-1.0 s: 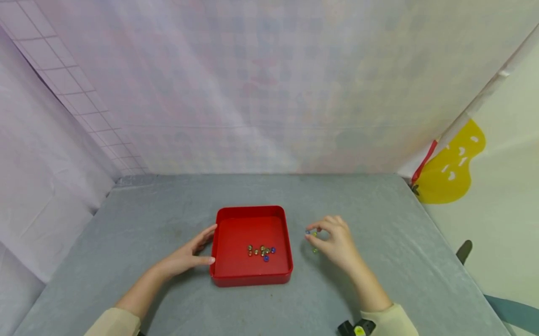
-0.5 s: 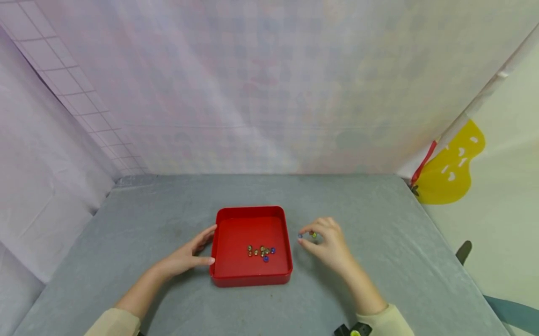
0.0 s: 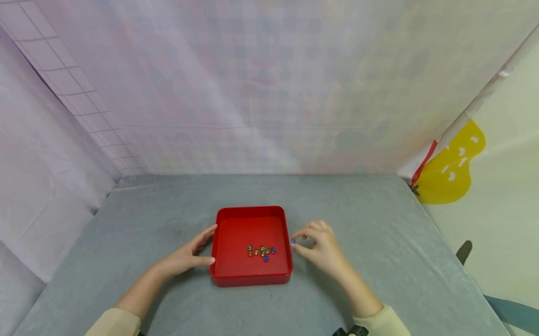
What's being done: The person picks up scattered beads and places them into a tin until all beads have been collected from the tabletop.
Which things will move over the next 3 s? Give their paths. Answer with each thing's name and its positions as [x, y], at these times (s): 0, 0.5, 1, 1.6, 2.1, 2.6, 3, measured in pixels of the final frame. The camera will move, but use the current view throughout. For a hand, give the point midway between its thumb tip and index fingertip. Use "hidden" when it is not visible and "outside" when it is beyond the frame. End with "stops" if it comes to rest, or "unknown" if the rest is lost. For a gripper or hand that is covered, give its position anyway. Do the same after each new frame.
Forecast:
blue glass bead: [293, 241] [287, 247] [283, 251] [280, 255] [279, 265] stops
right hand: [299, 240] [293, 246] [290, 250] stops

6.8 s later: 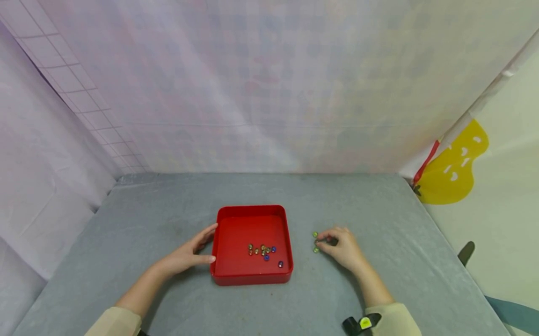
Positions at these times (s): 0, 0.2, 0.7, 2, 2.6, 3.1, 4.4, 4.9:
dark glass bead: [316, 242] [316, 242] [316, 242] [315, 241] [313, 238] [310, 239] [298, 242] [290, 245]
right hand: [324, 240] [323, 240] [323, 241] [322, 239] [320, 237] [317, 238] [304, 242] [297, 245]

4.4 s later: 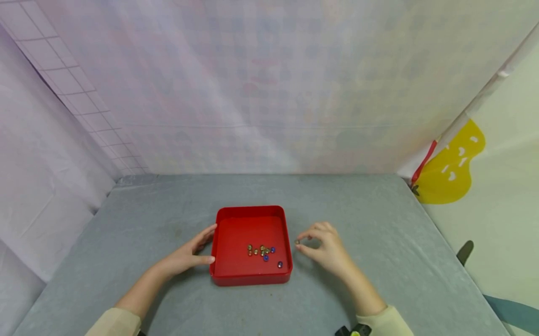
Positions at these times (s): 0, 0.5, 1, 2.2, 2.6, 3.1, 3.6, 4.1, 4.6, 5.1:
dark glass bead: [297, 242] [290, 245] [284, 248] [278, 250] hidden hidden hidden hidden hidden hidden
right hand: [303, 242] [297, 245] [291, 247] [285, 249] [286, 249] [296, 242] [309, 236] [316, 235] [317, 240] [318, 243]

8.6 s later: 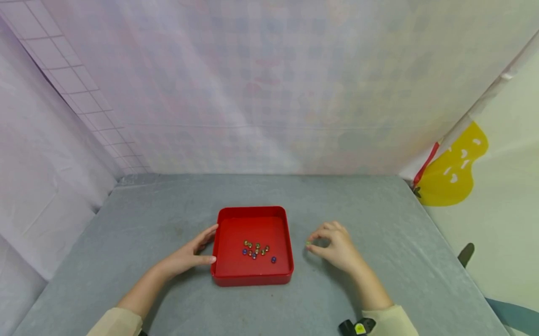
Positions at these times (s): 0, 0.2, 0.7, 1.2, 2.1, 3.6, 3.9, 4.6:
green glass bead: [307, 245] [306, 244] [302, 244] [294, 245] [281, 245] [269, 255] stops
right hand: [314, 242] [313, 243] [307, 243] [300, 243] [287, 243] [290, 241] [294, 240] [306, 234]

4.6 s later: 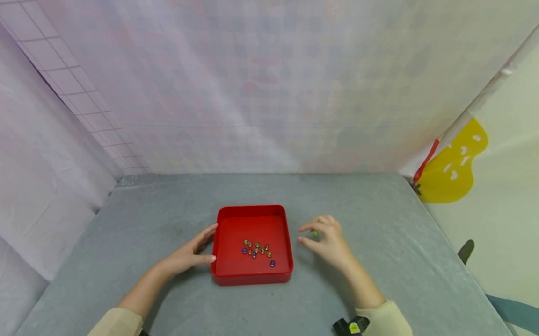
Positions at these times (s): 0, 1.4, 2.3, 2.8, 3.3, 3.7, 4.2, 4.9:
green glass bead: [315, 233] [315, 233] [315, 234] [316, 234] [315, 233] [313, 233] [310, 232] [304, 231]
right hand: [306, 233] [321, 232] [322, 233] [322, 234] [321, 233] [319, 232] [316, 231] [310, 230]

